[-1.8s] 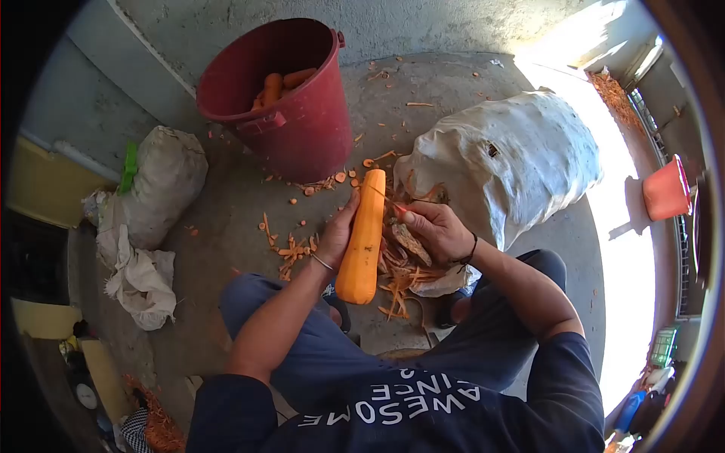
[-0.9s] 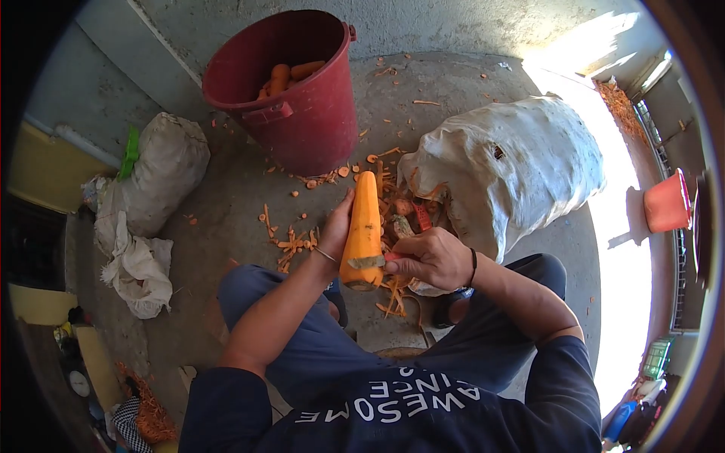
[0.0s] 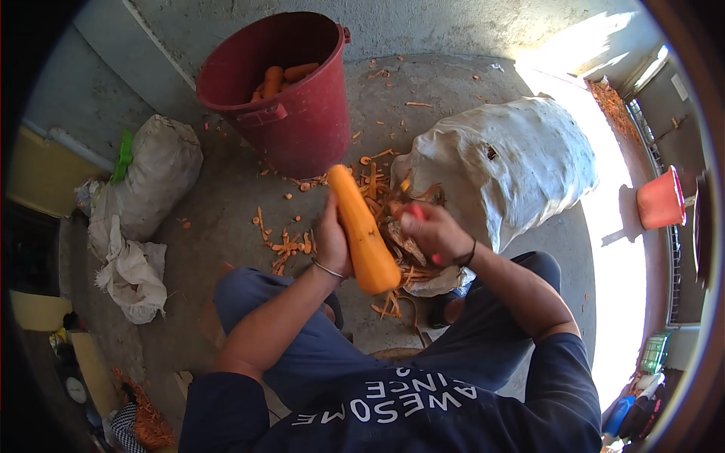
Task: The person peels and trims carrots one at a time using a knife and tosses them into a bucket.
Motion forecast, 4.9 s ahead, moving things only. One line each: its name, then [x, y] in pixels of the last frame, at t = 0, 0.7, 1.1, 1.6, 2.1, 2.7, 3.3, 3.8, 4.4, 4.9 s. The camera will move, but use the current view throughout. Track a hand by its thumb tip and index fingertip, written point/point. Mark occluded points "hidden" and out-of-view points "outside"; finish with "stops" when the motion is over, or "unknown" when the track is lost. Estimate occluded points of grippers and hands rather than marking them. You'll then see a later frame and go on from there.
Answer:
large peeled carrot: [362, 231] [407, 224] [380, 208] [384, 211] [385, 211] [385, 211] [384, 213] [376, 207] [396, 218] [391, 217]
red-handled knife: [413, 210] [461, 164] [402, 211] [399, 210] [403, 212] [401, 214] [408, 208] [432, 183] [426, 200] [425, 204]
left hand: [328, 189]/[358, 197] [392, 235]/[410, 224] [394, 233]/[389, 218] [400, 239]/[391, 218] [402, 240]/[393, 219] [402, 241]/[393, 221] [401, 243]/[394, 217] [384, 233]/[381, 214] [403, 249]/[401, 226] [397, 248]/[397, 224]
right hand: [400, 216]/[394, 221] [445, 181]/[428, 157] [405, 218]/[415, 218] [400, 219]/[410, 217] [404, 221]/[412, 219] [402, 221]/[413, 224] [410, 214]/[419, 217] [432, 186]/[427, 188] [425, 202]/[424, 207] [427, 210]/[423, 214]

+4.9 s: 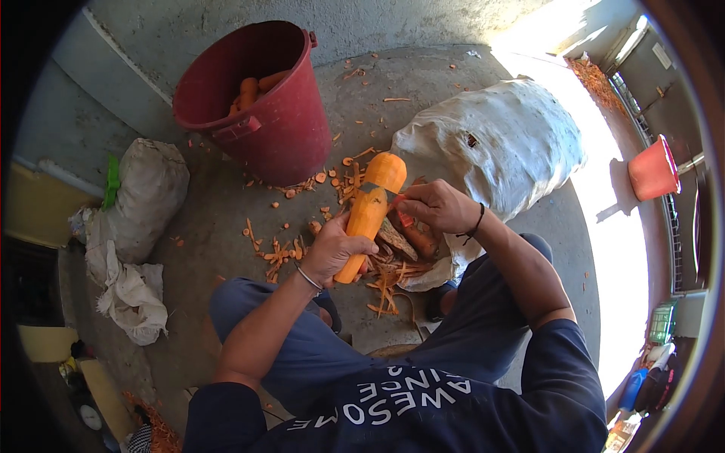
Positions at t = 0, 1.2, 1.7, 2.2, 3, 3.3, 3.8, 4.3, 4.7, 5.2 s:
large peeled carrot: [366, 216] [346, 196] [364, 196] [372, 198] [363, 195] [373, 200] [363, 206] [371, 206] [362, 200] [364, 202]
red-handled knife: [399, 199] [424, 168] [386, 192] [397, 191] [423, 162] [411, 167] [391, 189] [397, 190] [386, 193] [396, 181]
left hand: [374, 247]/[373, 222] [361, 226]/[360, 203] [382, 223]/[377, 199] [388, 228]/[382, 204] [380, 223]/[373, 205] [357, 191]/[380, 196] [343, 182]/[372, 197] [380, 224]/[381, 207] [375, 216]/[376, 199] [379, 215]/[377, 198]
right hand: [400, 206]/[399, 209] [420, 180]/[416, 179] [393, 199]/[395, 195] [404, 200]/[405, 196] [402, 171]/[403, 170] [394, 181]/[380, 175] [391, 189]/[399, 206] [396, 199]/[404, 205] [388, 206]/[390, 194] [396, 190]/[397, 195]

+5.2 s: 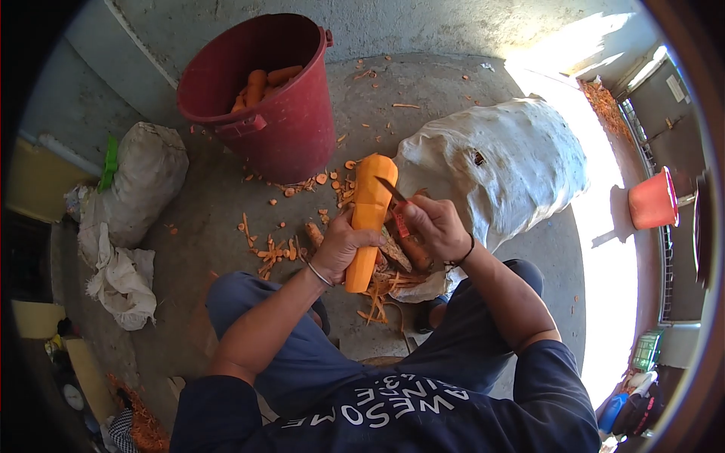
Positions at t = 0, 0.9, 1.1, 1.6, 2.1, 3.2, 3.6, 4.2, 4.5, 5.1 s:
large peeled carrot: [368, 221] [372, 227] [373, 229] [372, 229] [376, 234] [353, 212] [351, 209] [360, 209] [355, 207] [349, 206]
red-handled knife: [403, 203] [398, 210] [399, 213] [405, 201] [429, 171] [395, 202] [408, 208] [388, 224] [381, 240] [432, 155]
left hand: [383, 238]/[382, 217] [386, 251]/[381, 225] [384, 253]/[383, 225] [380, 255]/[382, 226] [388, 262]/[387, 228] [370, 238]/[366, 206] [328, 193]/[368, 200] [342, 191]/[371, 197] [335, 190]/[366, 196] [369, 219]/[360, 196]
right hand: [403, 213]/[402, 216] [400, 218]/[411, 211] [400, 221]/[412, 215] [404, 207]/[420, 207] [408, 178]/[426, 172] [389, 209]/[405, 213] [405, 194]/[404, 208] [363, 240]/[388, 230] [369, 260]/[389, 243] [427, 168]/[426, 171]

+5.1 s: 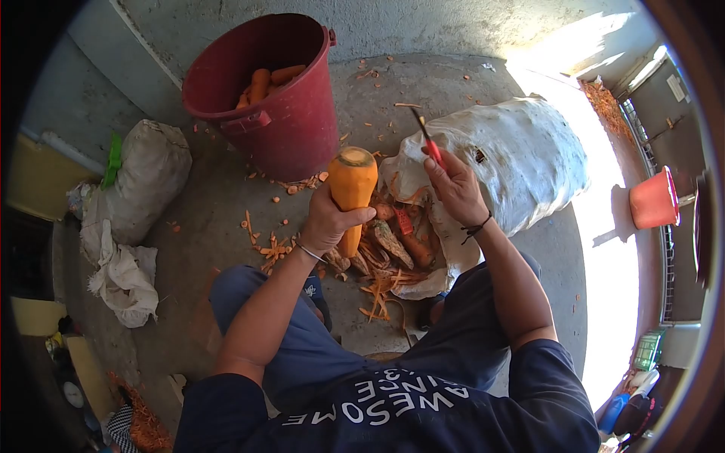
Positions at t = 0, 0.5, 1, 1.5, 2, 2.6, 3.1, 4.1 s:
large peeled carrot: [352, 198] [361, 226] [358, 218] [355, 232] [358, 225] [362, 239] [358, 238] [358, 256]
red-handled knife: [433, 149] [393, 215] [388, 213] [391, 215] [395, 216] [394, 198] [389, 202] [389, 218]
left hand: [371, 211]/[363, 189] [382, 235]/[371, 208] [379, 226]/[356, 205] [379, 240]/[367, 213] [382, 236]/[364, 210] [379, 224]/[378, 203] [378, 230]/[372, 211] [363, 270]/[380, 242]
right hand: [428, 162]/[427, 166] [394, 224]/[414, 223] [389, 223]/[410, 226] [395, 223]/[409, 229] [399, 226]/[409, 226] [399, 199]/[402, 215] [393, 206]/[405, 216] [397, 220]/[407, 226]

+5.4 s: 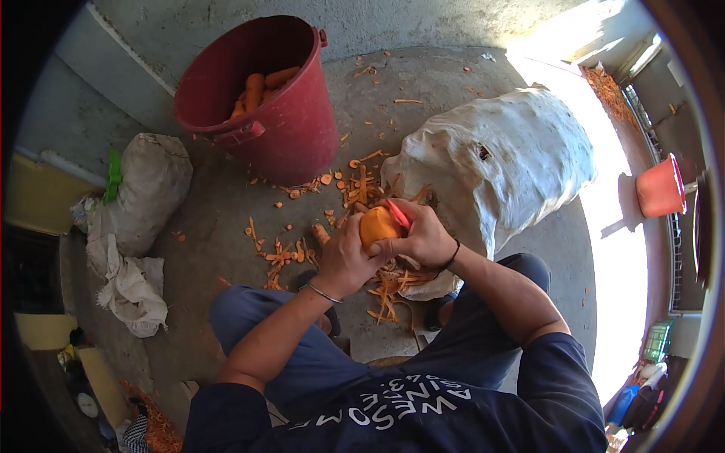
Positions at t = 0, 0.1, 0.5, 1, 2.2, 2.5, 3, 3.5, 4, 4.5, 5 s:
large peeled carrot: [372, 239] [373, 243] [367, 250] [352, 223] [349, 207] [350, 208] [350, 198] [346, 196] [344, 195] [350, 199] [366, 225]
red-handled knife: [395, 212] [407, 200] [429, 154] [379, 203] [377, 206] [377, 205] [374, 202] [372, 202] [374, 205] [401, 177] [419, 173]
left hand: [388, 253]/[365, 214] [394, 257]/[372, 214] [392, 258]/[382, 226] [372, 228]/[353, 201] [371, 208]/[340, 188] [373, 209]/[343, 187] [373, 200]/[340, 180] [367, 198]/[335, 177] [366, 197]/[334, 176] [372, 200]/[343, 176] [388, 221]/[376, 188]
right hand: [374, 254]/[380, 209] [385, 236]/[381, 209] [427, 162]/[412, 170] [383, 216]/[387, 213] [382, 223]/[392, 230] [382, 225]/[386, 223] [378, 223]/[378, 193] [378, 223]/[376, 194] [379, 225]/[378, 202] [399, 197]/[397, 175] [397, 183]/[401, 171]

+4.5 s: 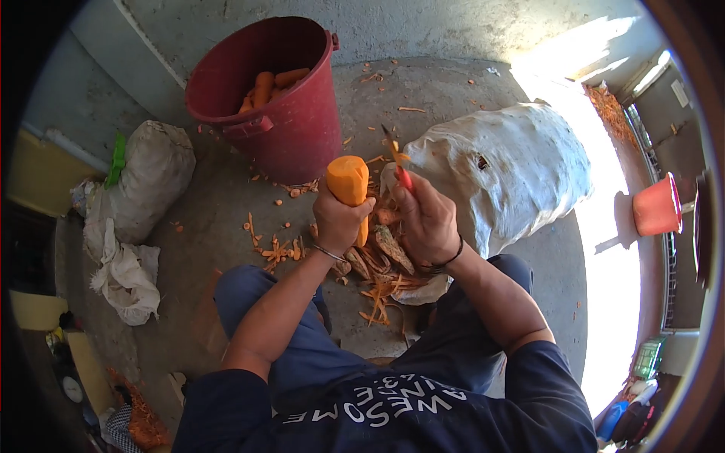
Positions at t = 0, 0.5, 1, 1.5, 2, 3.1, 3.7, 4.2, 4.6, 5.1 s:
large peeled carrot: [351, 196] [366, 220] [360, 236] [355, 234] [358, 238] [352, 223] [346, 201] [388, 211] [392, 217] [381, 200]
red-handled knife: [402, 174] [419, 173] [400, 188] [400, 193] [410, 184] [412, 180] [381, 208] [444, 183] [431, 168] [400, 190]
left hand: [373, 198]/[346, 173] [387, 218]/[377, 186] [376, 233]/[380, 209] [368, 230]/[376, 207] [374, 236]/[381, 212] [328, 176]/[356, 180] [308, 166]/[330, 163] [334, 182]/[354, 186] [374, 211]/[390, 222] [362, 200]/[382, 202]
right hand: [399, 194]/[399, 173] [398, 182]/[402, 171] [394, 192]/[411, 193] [392, 209]/[420, 200] [400, 198]/[429, 196] [418, 174]/[417, 171] [364, 245]/[361, 218] [434, 219]/[416, 197] [393, 199]/[432, 161] [379, 205]/[410, 173]

